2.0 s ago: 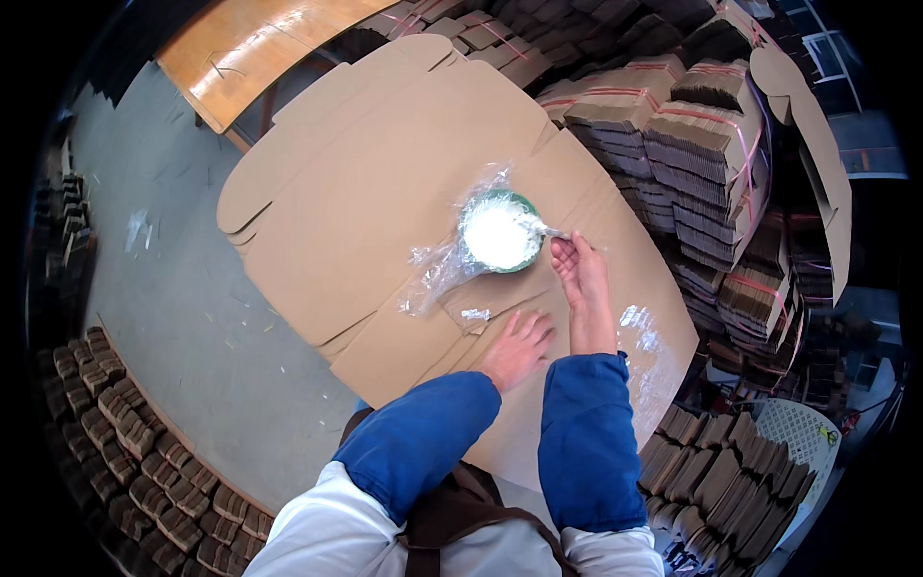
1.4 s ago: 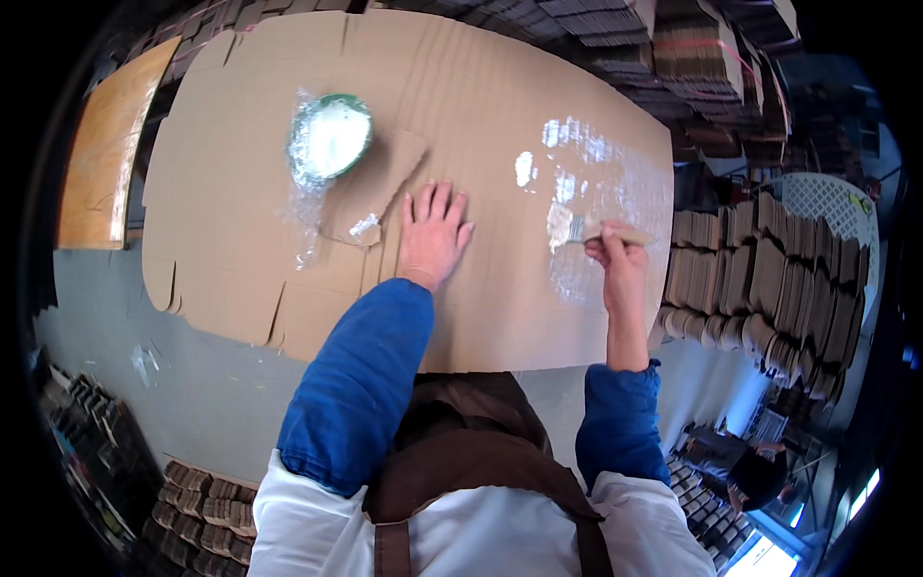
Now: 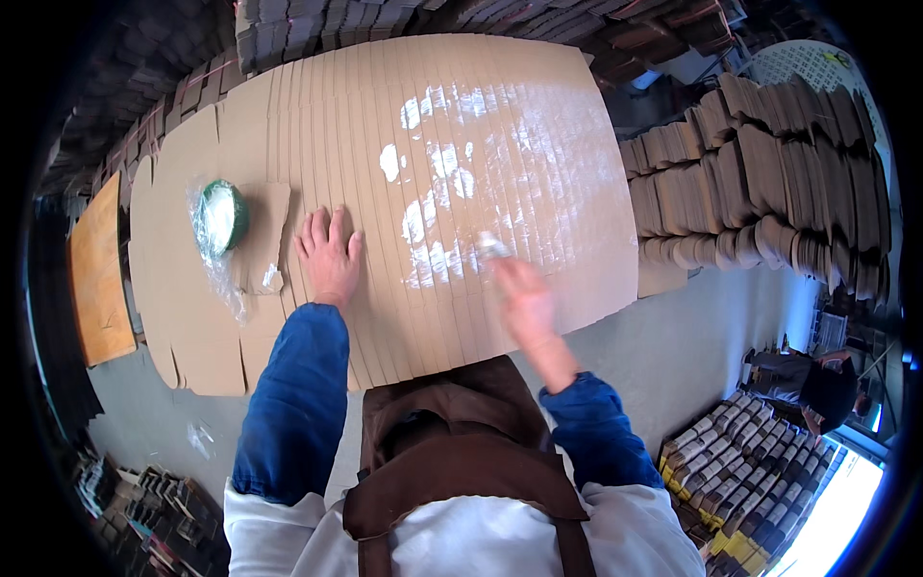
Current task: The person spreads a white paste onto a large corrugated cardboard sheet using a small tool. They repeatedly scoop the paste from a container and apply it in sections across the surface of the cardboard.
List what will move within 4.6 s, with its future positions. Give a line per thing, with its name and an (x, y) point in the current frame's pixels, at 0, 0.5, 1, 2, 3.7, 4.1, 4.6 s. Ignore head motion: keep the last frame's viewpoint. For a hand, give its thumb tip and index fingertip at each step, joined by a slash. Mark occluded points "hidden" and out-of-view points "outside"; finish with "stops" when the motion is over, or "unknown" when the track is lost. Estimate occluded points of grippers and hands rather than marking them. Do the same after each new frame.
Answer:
small wooden-handled paste brush: (496, 251) (487, 190) (407, 185) (512, 146) (537, 239) (517, 277) (557, 264)
right hand: (506, 289)/(492, 270) (479, 228)/(471, 218) (437, 196)/(417, 184) (530, 158)/(525, 140) (532, 275)/(523, 258) (530, 306)/(514, 292) (564, 294)/(554, 277)

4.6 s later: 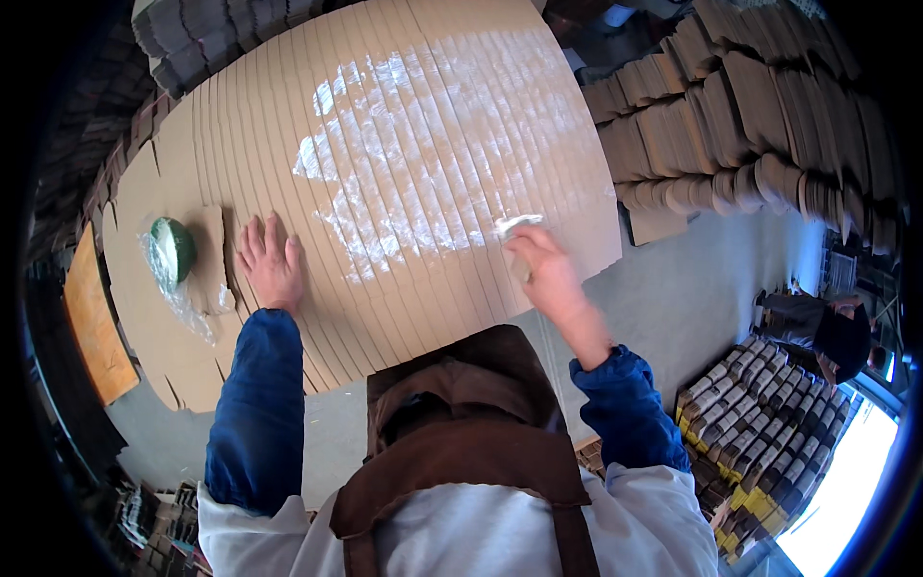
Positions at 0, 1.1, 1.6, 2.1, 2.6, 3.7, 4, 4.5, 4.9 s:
small wooden-handled paste brush: (515, 231) (615, 210) (494, 238) (568, 197) (565, 195) (390, 245) (394, 199) (363, 170) (398, 95)
right hand: (528, 264)/(512, 247) (615, 226)/(609, 212) (555, 236)/(542, 217) (567, 228)/(562, 207) (565, 218)/(562, 200) (405, 280)/(386, 261) (403, 232)/(390, 217) (383, 193)/(369, 180) (391, 125)/(378, 113)

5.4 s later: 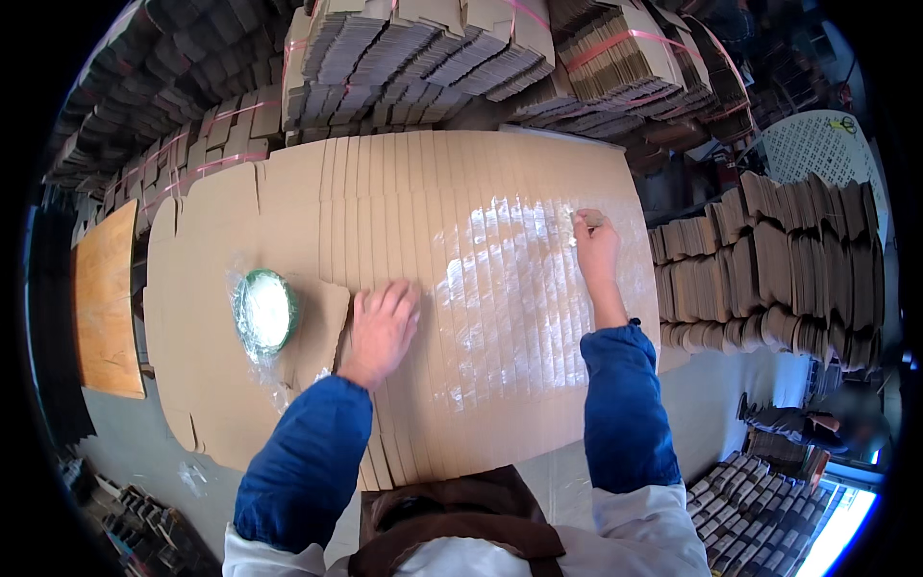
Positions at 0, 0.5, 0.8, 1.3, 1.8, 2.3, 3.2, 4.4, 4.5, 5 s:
small wooden-handled paste brush: (581, 219) (533, 197) (584, 196) (586, 205) (584, 207) (598, 198) (492, 200) (530, 196) (552, 197) (552, 212)
left hand: (413, 321)/(413, 290) (404, 280)/(403, 250) (402, 281)/(401, 250) (402, 281)/(403, 250) (398, 283)/(400, 251) (398, 282)/(400, 250) (405, 282)/(406, 251) stops
right hand: (577, 221)/(576, 214) (529, 198)/(529, 198) (573, 192)/(573, 201) (589, 193)/(588, 199) (594, 191)/(595, 199) (597, 189)/(597, 196) (493, 190)/(503, 193) (530, 184)/(540, 196) (545, 198)/(552, 199) (549, 240)/(545, 221)

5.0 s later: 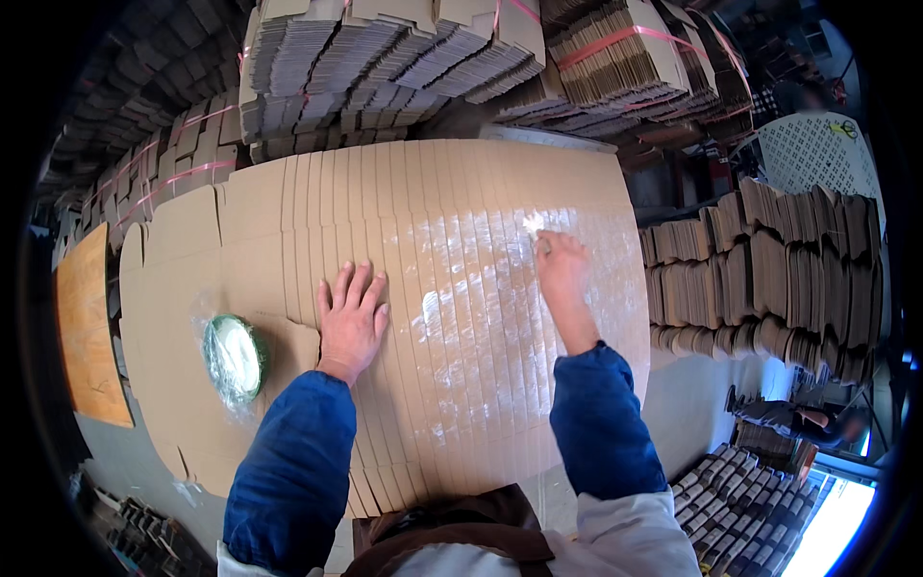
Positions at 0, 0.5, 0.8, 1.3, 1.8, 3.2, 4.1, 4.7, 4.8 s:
small wooden-handled paste brush: (538, 231) (540, 244) (542, 232) (546, 245) (524, 259) (505, 297) (445, 296) (464, 275) (419, 280)
right hand: (535, 261)/(530, 242) (537, 263)/(538, 245) (542, 247)/(542, 234) (556, 260)/(556, 242) (546, 272)/(540, 257) (510, 321)/(502, 302) (449, 313)/(447, 297) (457, 296)/(456, 282) (419, 290)/(419, 277)

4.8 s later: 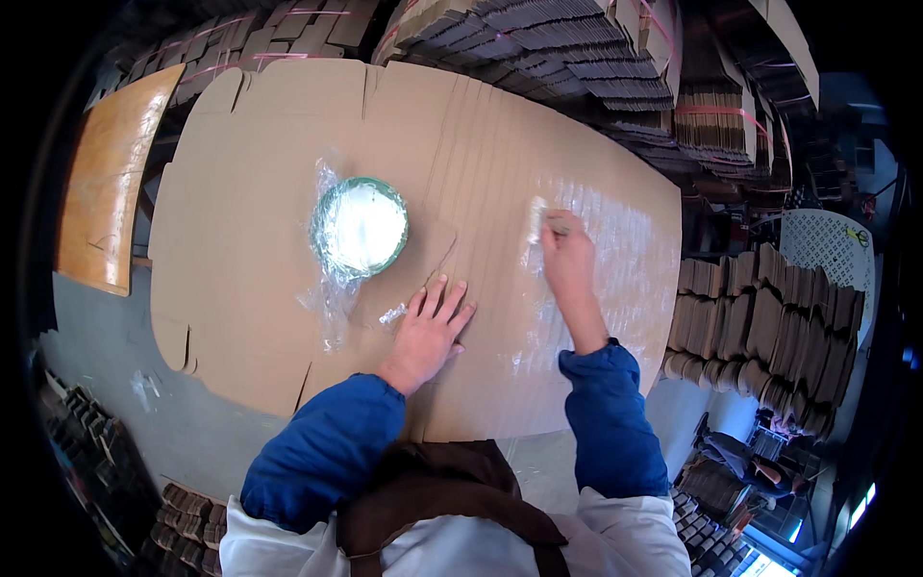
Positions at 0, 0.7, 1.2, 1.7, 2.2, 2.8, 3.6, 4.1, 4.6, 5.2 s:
small wooden-handled paste brush: (548, 221) (544, 195) (384, 220) (403, 211) (386, 224) (444, 204) (521, 173) (552, 191) (539, 254) (592, 311)
left hand: (460, 347)/(472, 305) (464, 348)/(475, 304) (467, 340)/(474, 300) (464, 347)/(476, 307) (462, 348)/(471, 310) (468, 345)/(473, 308) (462, 348)/(472, 306) (464, 350)/(477, 307) (458, 345)/(471, 303) (443, 357)/(452, 320)
right hand: (546, 228)/(549, 218) (533, 195)/(536, 187) (382, 232)/(390, 217) (393, 221)/(405, 215) (384, 238)/(383, 217) (476, 212)/(463, 202) (527, 173)/(527, 166) (557, 188)/(558, 183) (547, 255)/(547, 251) (592, 311)/(593, 304)

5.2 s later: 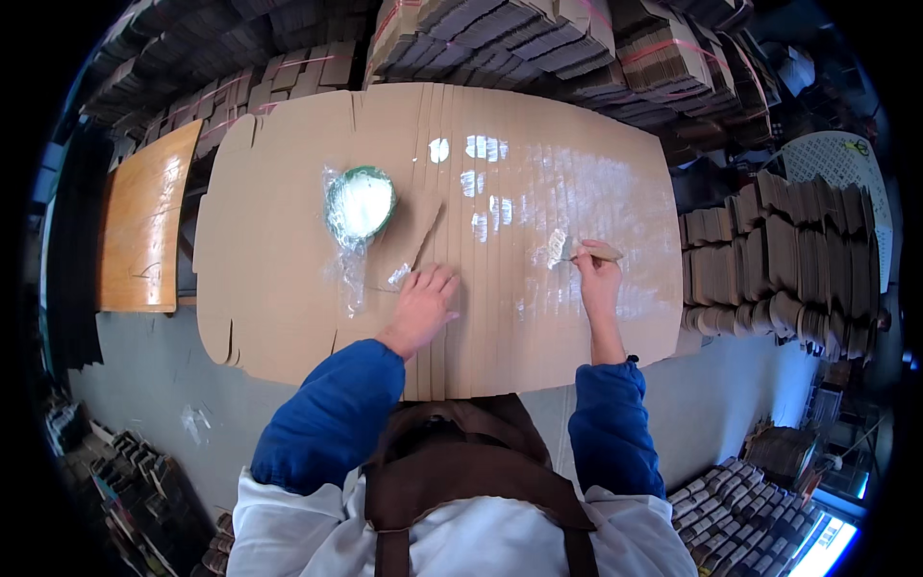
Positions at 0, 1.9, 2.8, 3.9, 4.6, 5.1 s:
small wooden-handled paste brush: (580, 250) (391, 179) (496, 317) (514, 254) (482, 220) (556, 211)
left hand: (452, 317)/(454, 281) (429, 327)/(433, 304) (424, 343)/(423, 303) (420, 346)/(424, 310) stops
right hand: (579, 250)/(579, 244) (389, 179)/(403, 172) (507, 316)/(509, 310) (509, 252)/(511, 250) (500, 226)/(497, 217) (541, 223)/(537, 210)

